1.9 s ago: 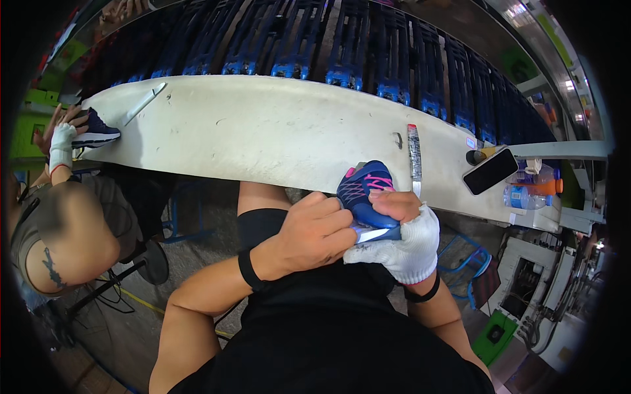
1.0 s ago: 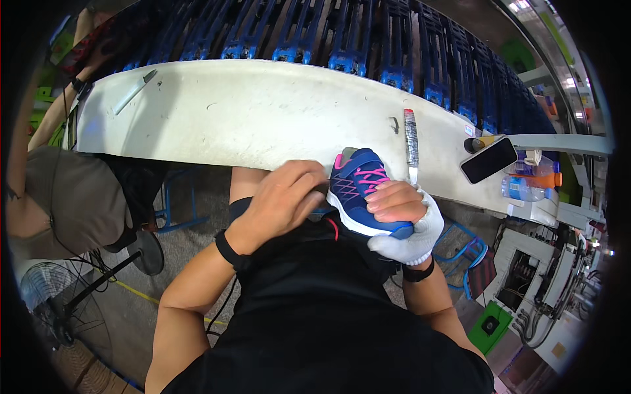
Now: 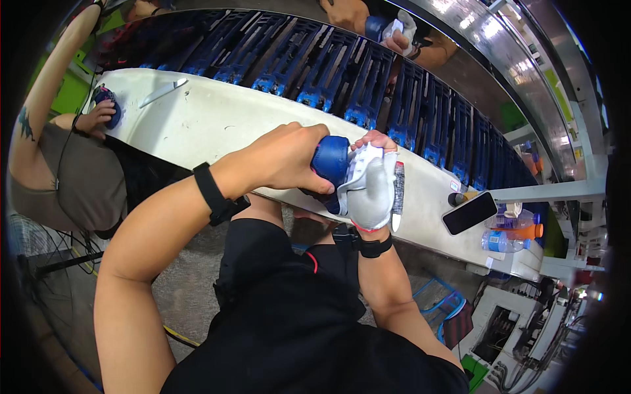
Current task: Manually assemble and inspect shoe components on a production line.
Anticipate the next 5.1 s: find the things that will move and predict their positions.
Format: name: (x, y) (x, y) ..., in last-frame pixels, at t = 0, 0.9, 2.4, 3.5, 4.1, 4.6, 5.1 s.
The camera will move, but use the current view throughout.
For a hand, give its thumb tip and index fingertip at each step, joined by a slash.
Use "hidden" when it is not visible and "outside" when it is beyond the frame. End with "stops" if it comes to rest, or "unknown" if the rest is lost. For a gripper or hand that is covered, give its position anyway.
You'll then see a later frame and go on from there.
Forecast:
blue sneaker with pink laces: (340, 172) (347, 230) (285, 224) hidden hidden hidden hidden
left hand: (324, 189)/(322, 144) (312, 260)/(353, 209) (270, 262)/(296, 226) (328, 294)/(329, 277) outside/(334, 388) (351, 370)/(355, 352) (348, 370)/(355, 354)
right hand: (379, 158)/(372, 142) (324, 253)/(362, 207) (297, 214)/(294, 187) (545, 45)/(550, 26) (214, 335)/(207, 314) (220, 336)/(201, 316) (272, 366)/(249, 346)

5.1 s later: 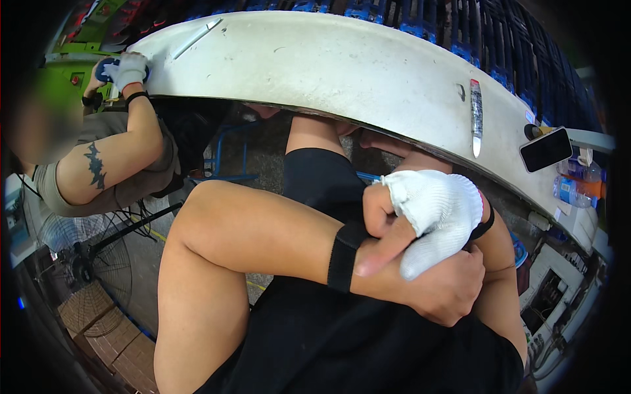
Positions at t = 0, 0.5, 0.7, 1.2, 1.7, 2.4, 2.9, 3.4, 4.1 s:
blue sneaker upper with pink laces: hidden hidden hidden hidden hidden hidden hidden (360, 80) (385, 56)
left hand: (454, 296)/(462, 277) (437, 332)/(443, 314) (430, 336)/(437, 317) (433, 372)/(425, 339) (422, 292)/(360, 279) outside outside (338, 73)/(353, 61) (391, 86)/(405, 39)
right hand: (401, 284)/(372, 264) (440, 195)/(462, 249) (438, 202)/(449, 252) (390, 240)/(349, 261) (390, 114)/(392, 127) unknown

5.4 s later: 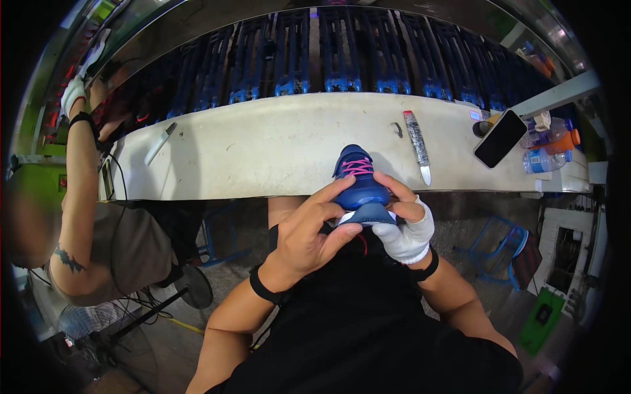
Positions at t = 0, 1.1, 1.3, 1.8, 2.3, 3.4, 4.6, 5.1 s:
blue sneaker upper with pink laces: (358, 179) (313, 184) (306, 187) (294, 194) (320, 202) (358, 205) (290, 167) (321, 163)
white shoe sole with blue toe: (367, 216) (312, 213) (304, 211) (295, 214) (329, 232) (363, 245) (331, 156) (345, 151)
left hand: (363, 228)/(340, 211) (316, 237)/(290, 168) (304, 224)/(281, 174) (284, 231)/(261, 191) (294, 246)/(303, 194) (365, 255)/(345, 242) (292, 200)/(282, 145) (318, 189)/(298, 149)
right hand: (366, 228)/(388, 209) (332, 222)/(345, 207) (330, 218)/(346, 197) (319, 214)/(338, 195) (342, 224)/(357, 195) (364, 275)/(374, 230) (332, 144)/(325, 115) (346, 132)/(331, 114)

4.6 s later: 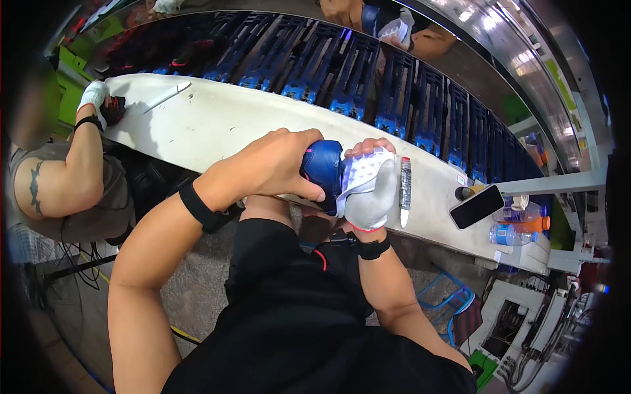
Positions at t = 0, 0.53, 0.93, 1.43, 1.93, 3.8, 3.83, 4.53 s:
blue sneaker upper with pink laces: (323, 169) (351, 176) (376, 222) (306, 214) (287, 199) hidden hidden hidden
white shoe sole with blue toe: (359, 173) (374, 174) (392, 211) (315, 245) (278, 224) hidden hidden hidden
left hand: (314, 198)/(319, 149) (340, 196)/(335, 158) (357, 218)/(367, 185) (290, 254)/(325, 217) (273, 236)/(284, 197) (238, 14)/outside outside outside
right hand: (369, 165)/(367, 140) (387, 161)/(372, 142) (389, 182)/(383, 145) (314, 232)/(330, 199) (302, 223)/(311, 220) unknown

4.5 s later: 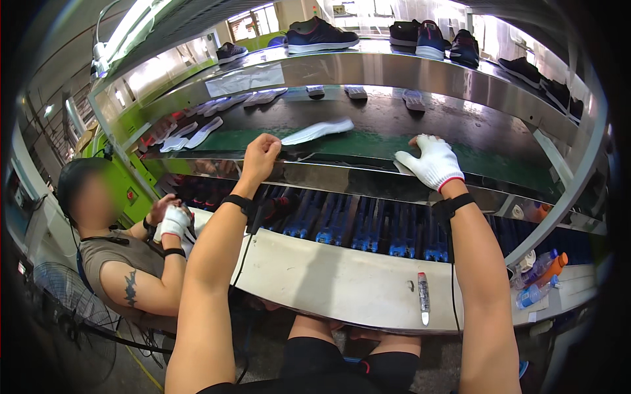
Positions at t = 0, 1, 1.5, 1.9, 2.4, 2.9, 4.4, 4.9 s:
white shoe sole with black toe: (315, 132) (371, 148) (371, 148) (371, 148) (371, 148) (371, 148) (377, 300) (380, 321)
black sneaker upper with red laces: hidden (273, 206) (287, 201) (287, 214) (284, 215) (289, 211) (342, 307) (338, 314)
dark navy sneaker with white sole: (320, 36) (320, 36) (320, 36) (320, 36) (441, 38) (461, 46) (452, 38) (452, 38)
left hand: (275, 142)/(276, 143) (361, 215)/(357, 212) (298, 218)/(287, 200) (296, 229)/(288, 213) (297, 228)/(287, 216) (299, 222)/(298, 213) (333, 308)/(341, 297) (327, 321)/(334, 309)
right hand: (400, 156)/(417, 144) (398, 179)/(411, 153) (403, 174)/(416, 155) (403, 57)/(436, 29) (450, 26)/(462, 27) (487, 49)/(485, 40) (377, 309)/(381, 305) (382, 327)/(391, 311)

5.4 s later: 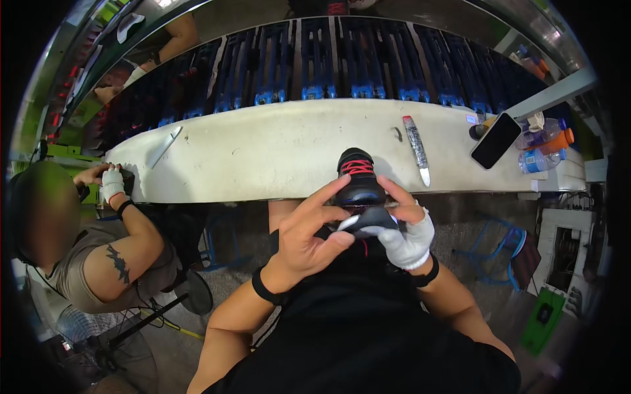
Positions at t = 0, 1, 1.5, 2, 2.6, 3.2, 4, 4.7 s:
white shoe sole with black toe: (369, 221) (341, 215) (308, 214) (310, 216) (368, 227) (348, 250) (328, 182) (342, 152)
black sneaker upper with red laces: (358, 180) (342, 184) (306, 190) (301, 195) (361, 195) (344, 205) (299, 183) (326, 161)
left hand: (355, 228)/(342, 214) (328, 224)/(310, 205) (301, 230)/(283, 184) (300, 222)/(266, 179) (358, 233)/(348, 217) (355, 255)/(340, 239) (306, 210)/(295, 158) (325, 179)/(310, 135)
right hand: (374, 237)/(387, 216) (342, 225)/(368, 215) (331, 222)/(343, 199) (315, 221)/(326, 207) (359, 253)/(385, 196) (349, 275)/(355, 233) (316, 220)/(316, 133) (355, 134)/(338, 106)

